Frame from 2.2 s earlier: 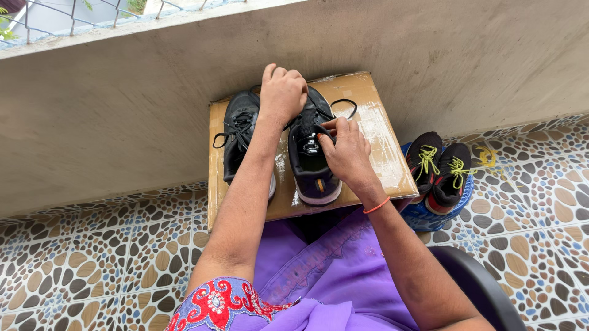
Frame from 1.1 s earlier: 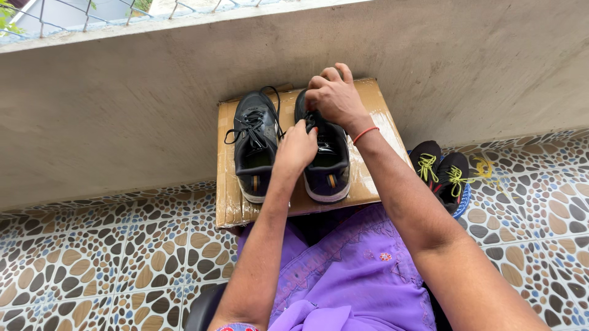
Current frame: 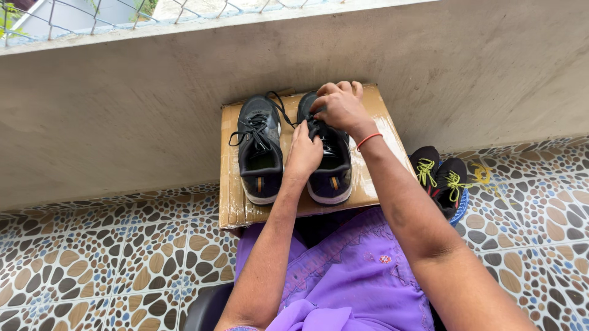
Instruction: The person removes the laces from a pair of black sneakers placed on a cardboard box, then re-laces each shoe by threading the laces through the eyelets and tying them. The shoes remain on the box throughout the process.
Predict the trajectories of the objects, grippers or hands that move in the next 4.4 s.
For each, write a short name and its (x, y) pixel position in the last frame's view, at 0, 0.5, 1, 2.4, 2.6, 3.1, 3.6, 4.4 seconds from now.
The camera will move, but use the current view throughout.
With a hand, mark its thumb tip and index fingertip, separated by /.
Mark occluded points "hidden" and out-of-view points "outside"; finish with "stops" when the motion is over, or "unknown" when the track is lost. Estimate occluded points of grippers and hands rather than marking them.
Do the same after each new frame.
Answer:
black shoelace: (312, 121) (326, 109) (319, 112) (315, 117) (316, 117) (312, 118) (317, 111) (313, 111)
right hand: (317, 120)/(314, 113) (350, 106)/(346, 102) (338, 101)/(339, 98) (323, 117)/(320, 111) (325, 113)/(325, 110) (314, 119)/(315, 113) (321, 114)/(319, 104) (311, 116)/(306, 108)

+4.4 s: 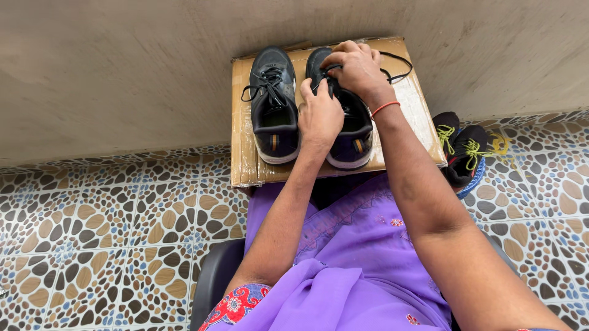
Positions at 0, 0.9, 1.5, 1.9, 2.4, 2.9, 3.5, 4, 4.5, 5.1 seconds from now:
black shoelace: (331, 72) (346, 71) (365, 75) (373, 62) (350, 78) (372, 102) (374, 99) (376, 100) (373, 98) (376, 93)
right hand: (329, 77)/(324, 68) (355, 69)/(347, 62) (365, 42)/(363, 38) (401, 31)/(404, 22) (349, 80)/(358, 78) (362, 66)/(357, 57) (354, 73)/(353, 69) (354, 75)/(356, 68) (356, 72)/(358, 67) (370, 70)/(370, 68)

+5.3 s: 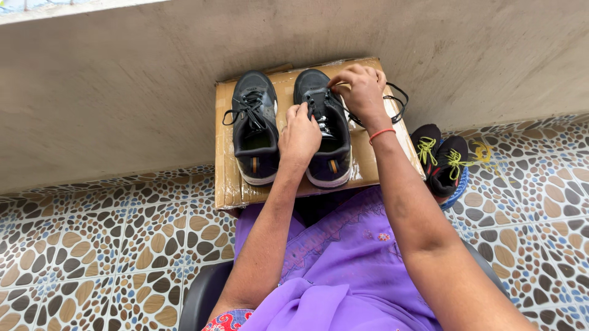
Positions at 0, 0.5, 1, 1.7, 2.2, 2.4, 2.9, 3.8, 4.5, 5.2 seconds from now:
black sneaker with white sole: (324, 130) (325, 131) (323, 130) (321, 128) (319, 123) (319, 123) (318, 133) (347, 128) stops
black sneaker with white sole: (255, 127) (255, 127) (255, 127) (255, 127) (255, 127) (255, 127) (255, 127) (255, 127) (275, 140) (281, 142)
black shoelace: (391, 105) (394, 104) (362, 112) (356, 113) (325, 44) (320, 58) (324, 75) stops
black shoelace: (248, 109) (248, 109) (248, 109) (248, 109) (248, 109) (248, 109) (248, 109) (248, 109) (248, 109) (277, 123)
left hand: (312, 118)/(303, 103) (312, 118)/(303, 105) (312, 118)/(303, 104) (318, 122)/(302, 107) (314, 125)/(301, 107) (293, 108)/(280, 88) (241, 100)/(247, 94) (239, 116)/(228, 104) (250, 125)/(229, 117) (280, 108)/(282, 122)
right hand: (333, 91)/(333, 88) (334, 88)/(336, 85) (364, 79)/(368, 79) (357, 119)/(361, 112) (334, 41)/(337, 37) (348, 71)/(353, 46) (322, 126)/(329, 97) (292, 128)/(295, 101) (286, 149)/(295, 117) (290, 153)/(292, 108)

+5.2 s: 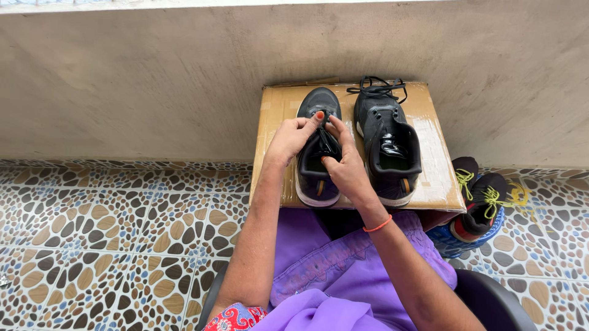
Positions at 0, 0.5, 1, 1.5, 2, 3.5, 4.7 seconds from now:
black shoelace: (322, 129) (319, 121) (315, 121) (317, 121) (307, 124) (317, 120) (313, 117)
left hand: (320, 115)/(318, 129) (313, 110)/(313, 119) (304, 107)/(306, 108) (309, 123)/(308, 122) (302, 119)/(294, 116) (295, 113)/(280, 101) (316, 129)/(313, 121)
right hand: (324, 159)/(333, 116) (320, 158)/(327, 123) (322, 159)/(327, 124) (319, 154)/(325, 121) (319, 125)/(320, 118) (318, 137)/(321, 122) (321, 124)/(320, 118)

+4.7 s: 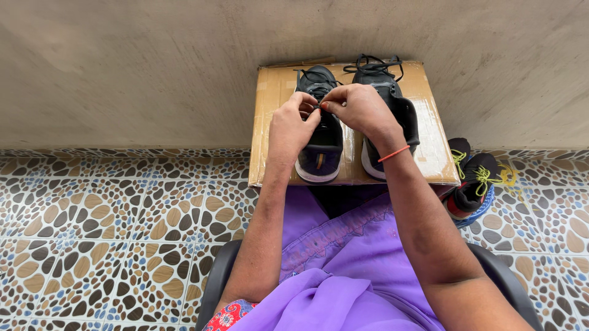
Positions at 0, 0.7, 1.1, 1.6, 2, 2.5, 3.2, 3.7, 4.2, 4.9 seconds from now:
left hand: (318, 111)/(314, 103) (312, 98)/(313, 91) (277, 87)/(274, 79) (289, 108)/(283, 110) (319, 112)/(320, 103) (320, 104)/(317, 98) (325, 98)/(325, 103) (317, 104)/(310, 94) (321, 115)/(317, 108) (324, 112)/(319, 111)
right hand: (323, 106)/(322, 100) (325, 79)/(330, 108) (410, 29)/(386, 55) (369, 97)/(382, 90) (327, 125)/(340, 111) (332, 122)/(345, 119) stops

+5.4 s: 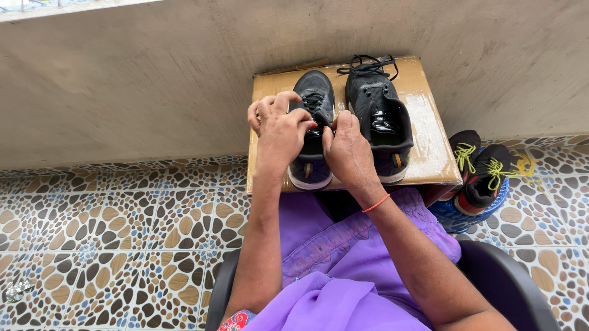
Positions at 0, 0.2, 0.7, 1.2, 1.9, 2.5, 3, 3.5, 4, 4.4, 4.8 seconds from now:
left hand: (313, 122)/(308, 122) (295, 117)/(288, 118) (309, 126)/(305, 126) (295, 115)/(291, 112) (295, 119)/(288, 124) (292, 119)/(287, 124) (292, 118)/(287, 123) (293, 119)/(287, 123) (293, 119)/(288, 124) (295, 119)/(289, 123) (301, 107)/(299, 99)
right hand: (326, 128)/(339, 124) (326, 128)/(338, 126) (326, 129)/(338, 125) (327, 128)/(340, 125) (308, 117)/(311, 111) (310, 110)/(318, 108) (317, 105)/(326, 102) (313, 116)/(319, 113) (323, 106)/(331, 105) (353, 88)/(360, 90) (328, 117)/(344, 93)

